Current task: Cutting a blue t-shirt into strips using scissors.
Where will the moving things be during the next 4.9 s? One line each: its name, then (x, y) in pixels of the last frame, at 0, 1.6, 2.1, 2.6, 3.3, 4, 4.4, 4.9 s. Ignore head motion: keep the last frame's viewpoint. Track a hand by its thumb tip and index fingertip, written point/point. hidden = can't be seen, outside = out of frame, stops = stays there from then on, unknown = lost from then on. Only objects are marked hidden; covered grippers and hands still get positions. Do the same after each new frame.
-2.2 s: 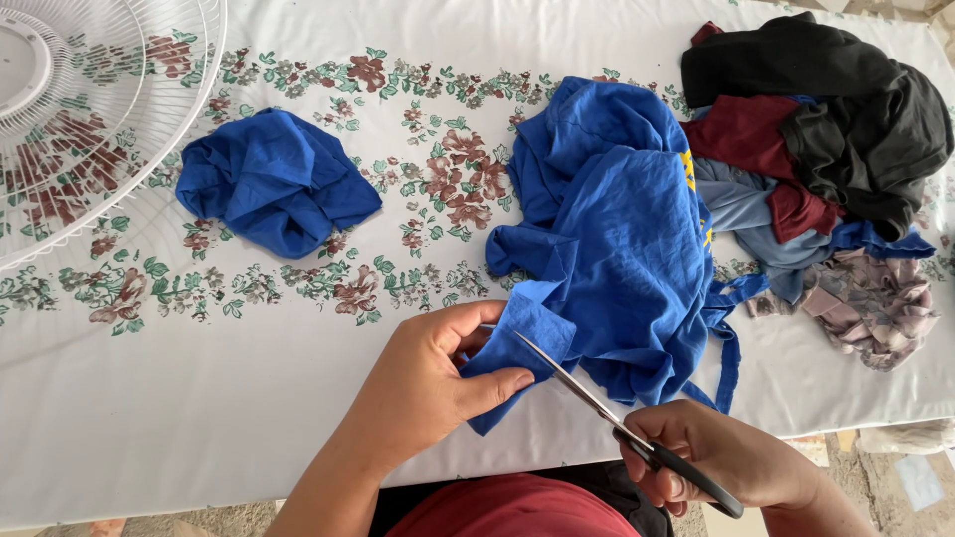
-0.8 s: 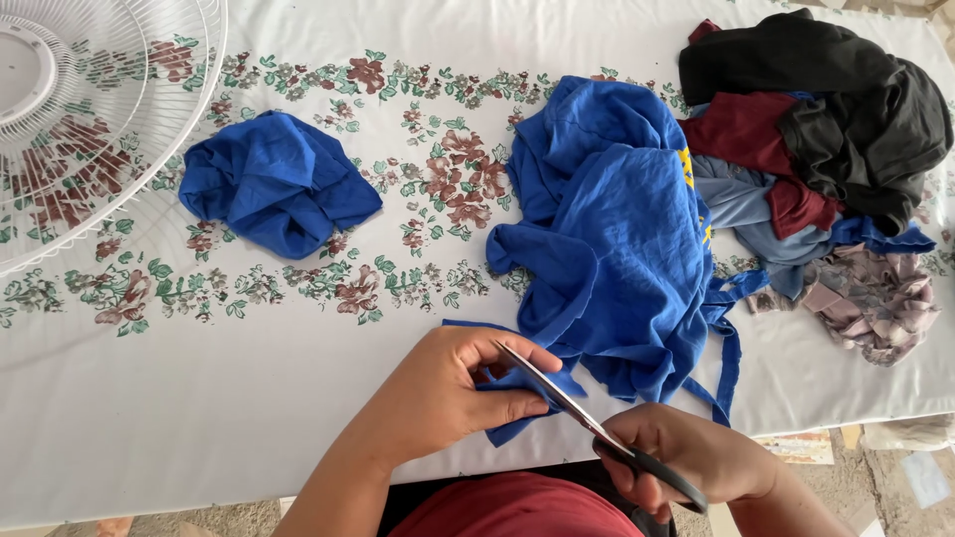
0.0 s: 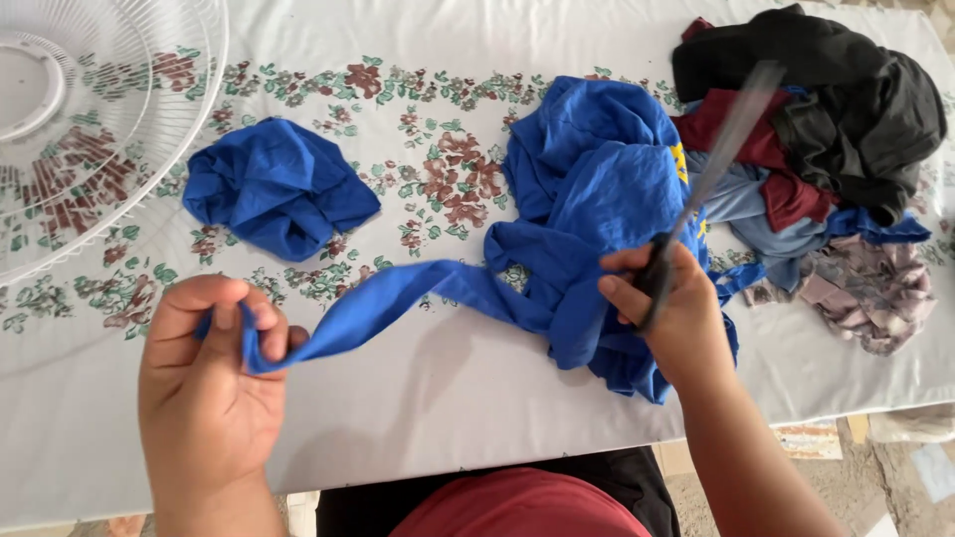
black-handled scissors: (675, 233) (489, 308) (708, 203) (727, 222) (667, 245) (712, 268) (729, 241) (660, 249)
long blue fabric strip: (418, 280) (298, 280) (403, 291) (423, 272) (326, 330) (364, 313) stops
left hand: (228, 311)/(231, 292) outside (11, 336)/(32, 345) (102, 258)/(121, 273) (442, 311)/(403, 246) (522, 322)/(541, 322) (564, 355)/(567, 359) (560, 370)/(550, 317)
right hand: (608, 287)/(631, 265) (463, 344)/(487, 298) (662, 254)/(659, 245) (681, 279)/(678, 258) (616, 317)/(624, 296) (660, 368)/(655, 335) (653, 333)/(662, 298) (602, 343)/(603, 308)

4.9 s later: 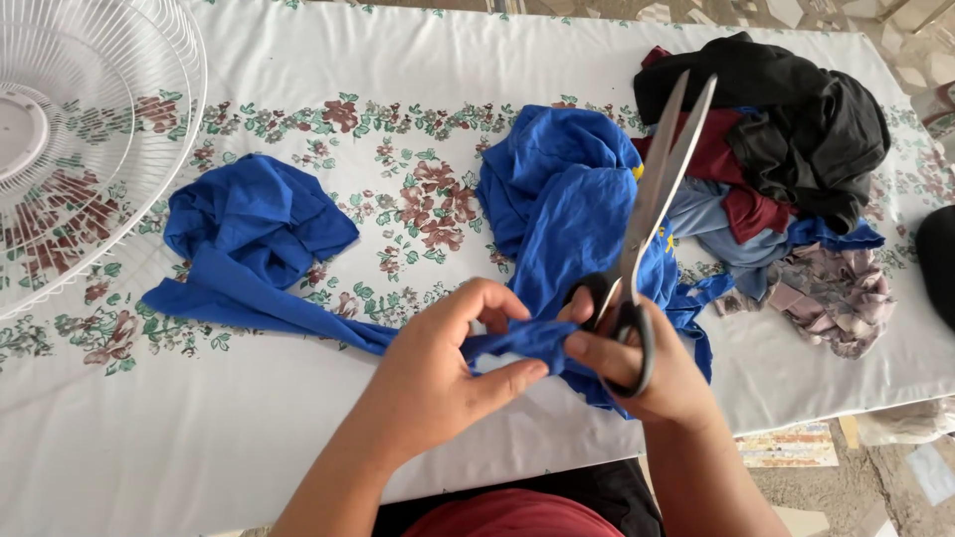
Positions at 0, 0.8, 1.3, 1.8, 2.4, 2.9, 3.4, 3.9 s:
black-handled scissors: (630, 257) (646, 260) (680, 255) (654, 269) (647, 260) (658, 277) (593, 430) (579, 414)
left hand: (536, 376)/(525, 325) (525, 386)/(547, 380) (507, 318)/(519, 327) (517, 313)/(515, 357) (534, 315)/(543, 335) (512, 336)/(521, 297) (521, 349)/(522, 279) (525, 366)/(536, 294)
right hand: (579, 349)/(579, 315) (616, 363)/(604, 333) (592, 313)/(612, 296) (577, 322)/(594, 303) (576, 338)/(585, 307) (604, 360)/(594, 328) (629, 495)/(589, 498) (629, 497)/(578, 479)

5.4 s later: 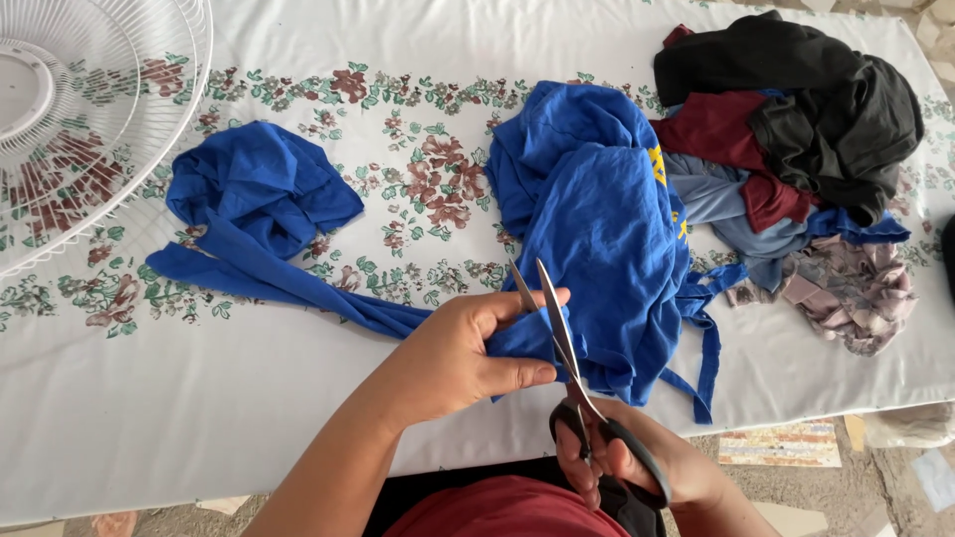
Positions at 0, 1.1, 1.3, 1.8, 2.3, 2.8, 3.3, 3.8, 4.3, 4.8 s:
black-handled scissors: (576, 389) (739, 273) (712, 273) (614, 290) (740, 280) (665, 209) (660, 247) (931, 98) (623, 223) (670, 188)
blue t-shirt with yellow print: (594, 227) (594, 227) (594, 227) (594, 227) (430, 112) (482, 145) (466, 301) (560, 146) (601, 149) (577, 151)
long blue fabric strip: (355, 306) (393, 340) (439, 290) (250, 164) stops
left hand: (546, 385)/(569, 305) (521, 406)/(520, 350) (281, 259)/(307, 266) (489, 278)/(447, 241) (178, 188)/(289, 144) (526, 274)/(524, 259) (403, 339)/(436, 315) (212, 40)/(352, 25) (518, 237)/(513, 179) (413, 277)/(397, 240)
right hand: (614, 459)/(581, 463) (675, 373)/(667, 314) (635, 355)/(644, 320) (581, 341)/(616, 316) (664, 307)/(691, 294) (583, 244)/(630, 231) (564, 302)/(582, 284) (855, 80)/(858, 87) (593, 255)/(638, 247) (655, 219)/(680, 215)

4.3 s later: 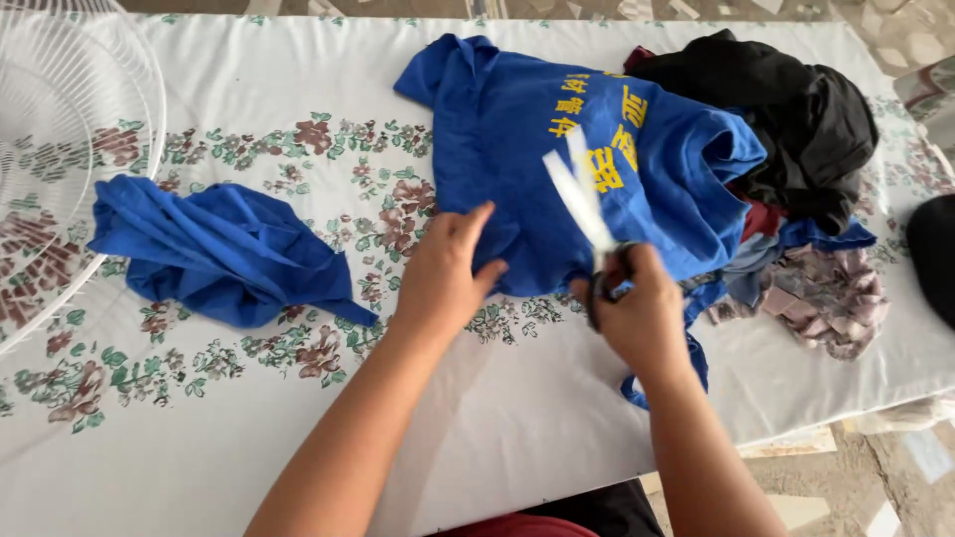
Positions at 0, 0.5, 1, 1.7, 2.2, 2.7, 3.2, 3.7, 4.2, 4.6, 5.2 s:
black-handled scissors: (603, 245) (647, 202) (638, 240) (593, 222) (870, 170) (598, 282) (895, 17) (689, 240) (469, 370) (467, 383) (482, 379)
blue t-shirt with yellow print: (575, 172) (549, 178) (554, 183) (537, 183) (523, 215) (514, 213) (564, 70) (563, 199) (569, 206) (573, 212) (561, 185)
left hand: (497, 268)/(486, 209) (391, 324)/(370, 287) (446, 280)/(423, 247) (297, 217)/(292, 214) (329, 283)/(308, 257) (358, 412)/(351, 326) (293, 45)/outside (441, 364)/(438, 334) (420, 370)/(425, 347) (410, 153)/(415, 145) (419, 119)/(406, 116)
right hand: (575, 279)/(621, 268) (634, 234)/(659, 229) (618, 282)/(644, 268) (592, 259)/(623, 237) (781, 229)/(809, 205) (626, 317)/(633, 292) (827, 57)/(871, 19) (691, 276)/(703, 244) (506, 398)/(496, 373) (505, 407)/(500, 391) (514, 401)/(511, 380)

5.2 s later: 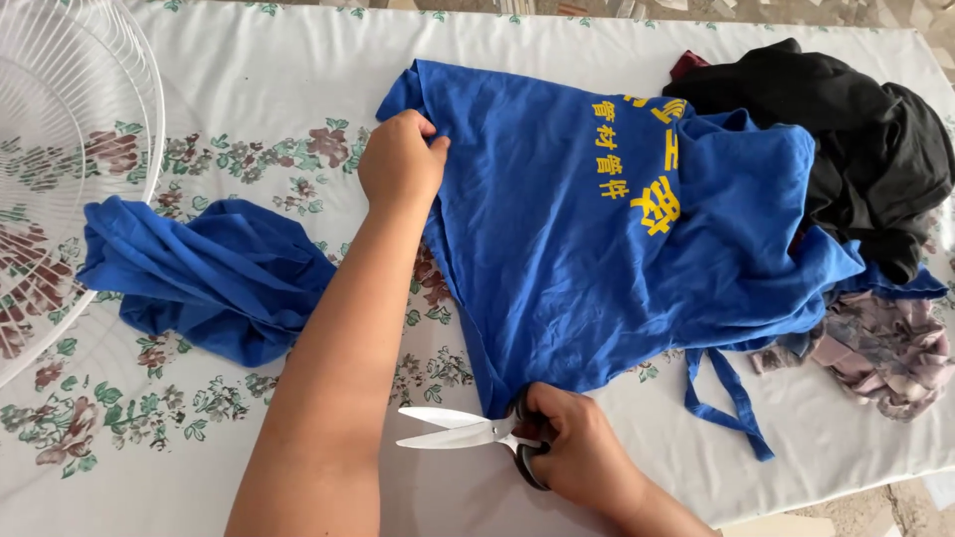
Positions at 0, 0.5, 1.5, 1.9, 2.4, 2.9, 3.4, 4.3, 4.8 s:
black-handled scissors: (497, 430) (498, 435) (564, 394) (596, 465) (546, 503) stops
blue t-shirt with yellow print: (597, 231) (597, 237) (592, 249) (591, 264) (583, 262) (587, 257) stops
left hand: (441, 142)/(427, 137) (410, 102)/(400, 89) (441, 459)/(460, 445) (459, 455)/(461, 449) (460, 440)/(463, 444) (456, 429)/(456, 419) (451, 429)/(454, 421) (463, 429)/(454, 416) (489, 437)/(492, 424)
right hand: (531, 457)/(529, 434) (533, 459)/(530, 437) (569, 426)/(571, 403) outside/(553, 510) outside (563, 530)/outside stops

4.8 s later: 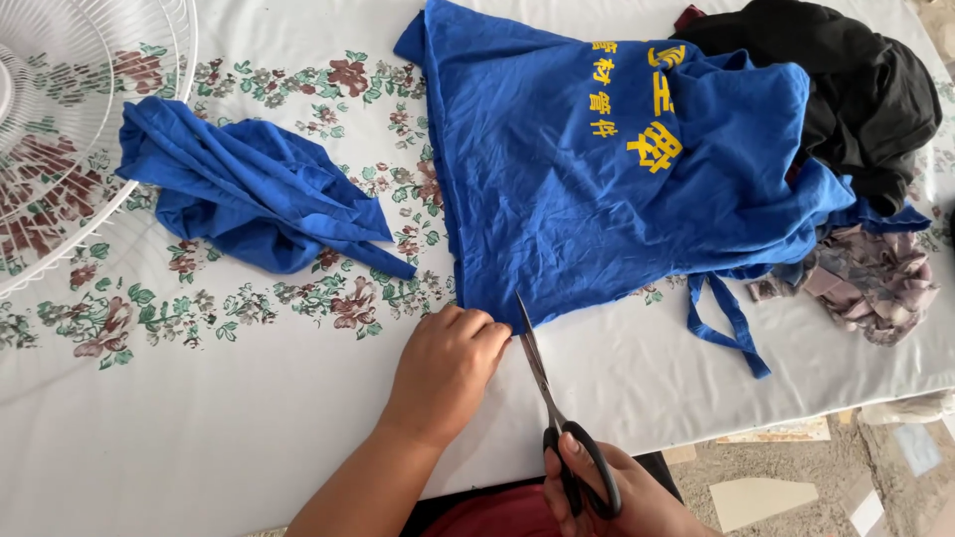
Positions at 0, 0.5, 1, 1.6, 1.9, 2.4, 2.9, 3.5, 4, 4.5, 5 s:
black-handled scissors: (551, 406) (570, 421) (588, 385) (538, 259) (561, 300) (606, 392) (587, 430) (596, 438) (586, 438) (570, 420) (565, 404)
blue t-shirt with yellow print: (604, 172) (610, 176) (624, 174) (620, 177) (637, 181) (627, 178) (624, 181) (617, 181) stops
left hand: (503, 344)/(506, 332) (499, 339)/(497, 328) (501, 280)/(472, 266) (522, 377)/(521, 353) (525, 291)/(491, 328) (480, 247)/(512, 235) (468, 244)/(521, 240) (473, 250)/(522, 245) (473, 247)/(525, 239) (460, 239)/(515, 232) (466, 239)/(520, 230)
right hand: (567, 432)/(548, 478) (617, 458)/(593, 477) (614, 427)/(565, 444) (520, 318)/(536, 296) (538, 346)/(557, 331) (657, 464)/(569, 447) (637, 484)/(582, 487) (653, 489)/(597, 486) (639, 488)/(585, 493) (621, 475)/(556, 488) (599, 457)/(553, 478)

